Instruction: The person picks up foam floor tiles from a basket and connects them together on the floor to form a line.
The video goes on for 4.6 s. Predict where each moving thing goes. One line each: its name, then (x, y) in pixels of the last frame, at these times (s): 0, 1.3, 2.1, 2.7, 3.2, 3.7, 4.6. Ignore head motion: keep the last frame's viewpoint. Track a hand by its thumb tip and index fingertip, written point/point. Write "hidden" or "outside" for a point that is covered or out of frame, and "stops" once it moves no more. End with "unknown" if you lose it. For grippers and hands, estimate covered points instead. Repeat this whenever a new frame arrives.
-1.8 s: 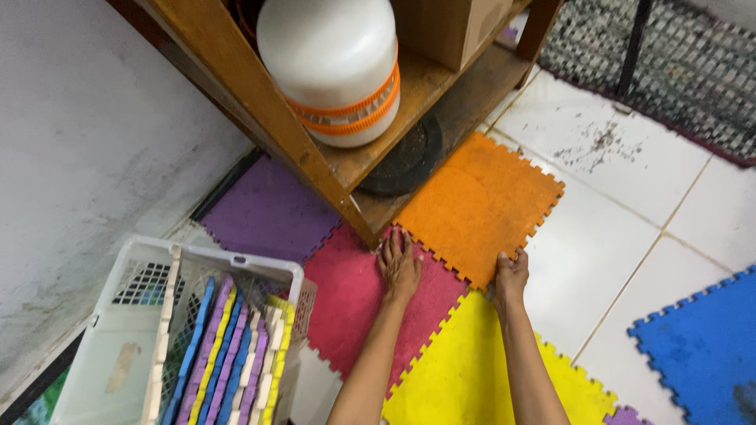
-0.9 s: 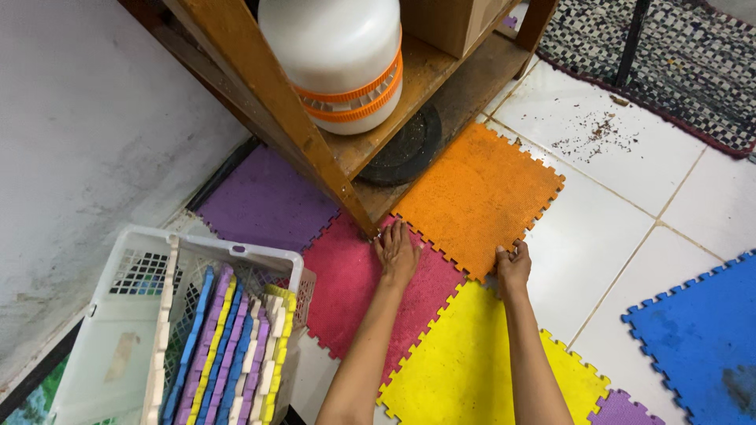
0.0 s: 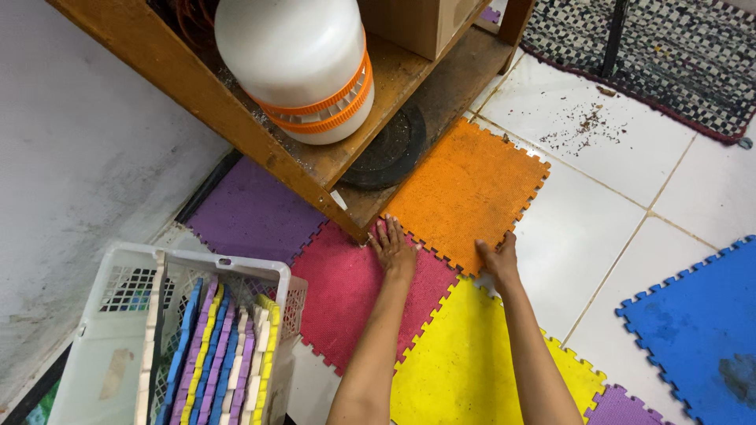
left hand: (419, 246)/(393, 217) (416, 252)/(402, 225) (410, 255)/(406, 226) (417, 256)/(395, 222) (419, 258)/(386, 216) (416, 257)/(391, 217) (443, 254)/(417, 226)
right hand: (480, 241)/(500, 231) (473, 248)/(508, 237) (432, 269)/(429, 243) (440, 271)/(432, 245) (443, 272)/(433, 246) (449, 278)/(469, 251) (478, 263)/(484, 269)

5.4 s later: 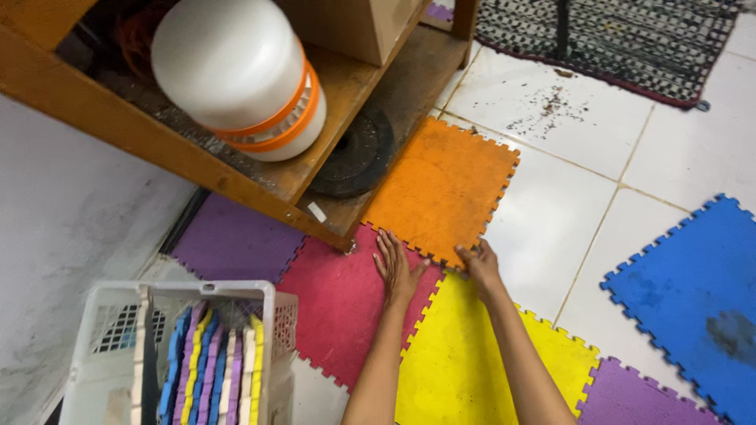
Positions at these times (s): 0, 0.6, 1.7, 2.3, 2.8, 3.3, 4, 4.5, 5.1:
left hand: (429, 260)/(387, 233) (427, 266)/(385, 237) (396, 259)/(374, 233) (397, 251)/(373, 234) (398, 255)/(376, 234) (394, 249)/(369, 232) (402, 255)/(379, 235) (400, 256)/(380, 236) (395, 258)/(377, 237)
right hand: (457, 247)/(465, 241) (496, 243)/(491, 238) (444, 249)/(443, 246) (458, 249)/(458, 254) (453, 253)/(454, 260) (452, 250)/(450, 256) (456, 244)/(453, 248) (448, 242)/(448, 248) (442, 245)/(443, 245)

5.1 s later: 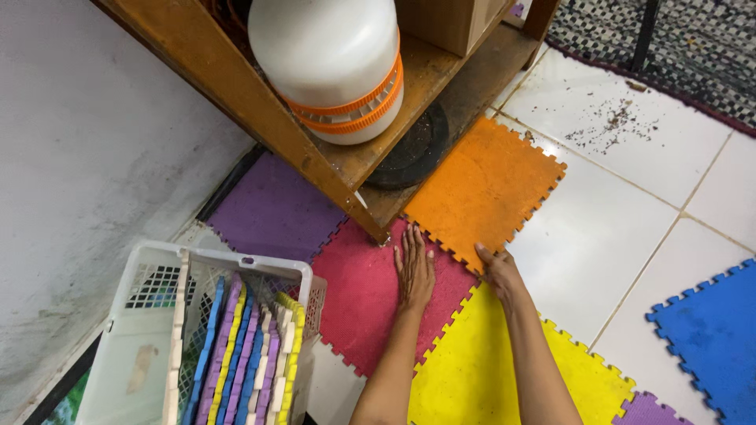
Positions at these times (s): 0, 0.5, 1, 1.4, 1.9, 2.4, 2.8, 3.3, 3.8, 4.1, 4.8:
left hand: (430, 249)/(414, 227) (433, 250)/(421, 227) (439, 251)/(417, 228) (441, 249)/(416, 226) (444, 251)/(428, 228) (450, 259)/(430, 229) (451, 261)/(413, 227) (452, 261)/(412, 227) (435, 237)/(404, 218) (430, 233)/(404, 213) (425, 231)/(399, 210)
right hand: (477, 243)/(478, 243) (475, 243)/(478, 241) (480, 255)/(484, 263) (480, 254)/(485, 262) (483, 253)/(489, 261) (480, 240)/(492, 248) (481, 241)/(491, 228) (491, 245)/(498, 233) (485, 248)/(496, 237) (485, 246)/(497, 237) (479, 245)/(490, 236)

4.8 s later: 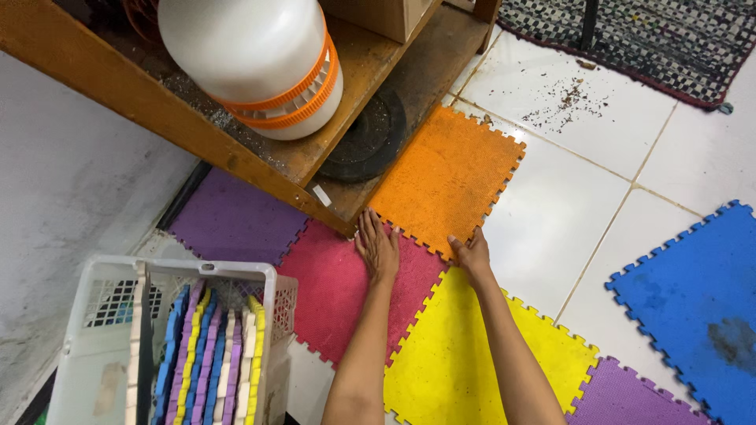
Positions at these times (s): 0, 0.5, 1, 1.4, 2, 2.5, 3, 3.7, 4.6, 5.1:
left hand: (398, 226)/(370, 207) (391, 228)/(372, 207) (390, 228)/(369, 208) (388, 226)/(368, 209) (394, 225)/(367, 207) (418, 234)/(394, 211) (423, 236)/(371, 202) (396, 200)/(367, 205) (420, 247)/(400, 222) (418, 248)/(380, 218)
right hand: (450, 235)/(461, 225) (451, 233)/(464, 225) (446, 232)/(455, 227) (443, 232)/(457, 225) (440, 234)/(462, 228) (438, 239)/(458, 214) (432, 249)/(446, 223) (427, 243)/(442, 217) (431, 251)/(447, 226) (438, 272)/(442, 247)

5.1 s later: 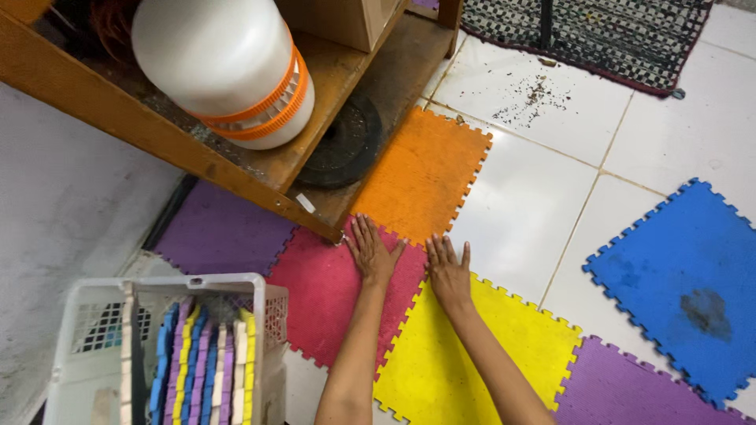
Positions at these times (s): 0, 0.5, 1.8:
left hand: (406, 242)/(367, 216) (385, 220)/(351, 202) (499, 224)/(483, 207)
right hand: (427, 264)/(429, 240) (413, 269)/(430, 240) (497, 250)/(517, 230)

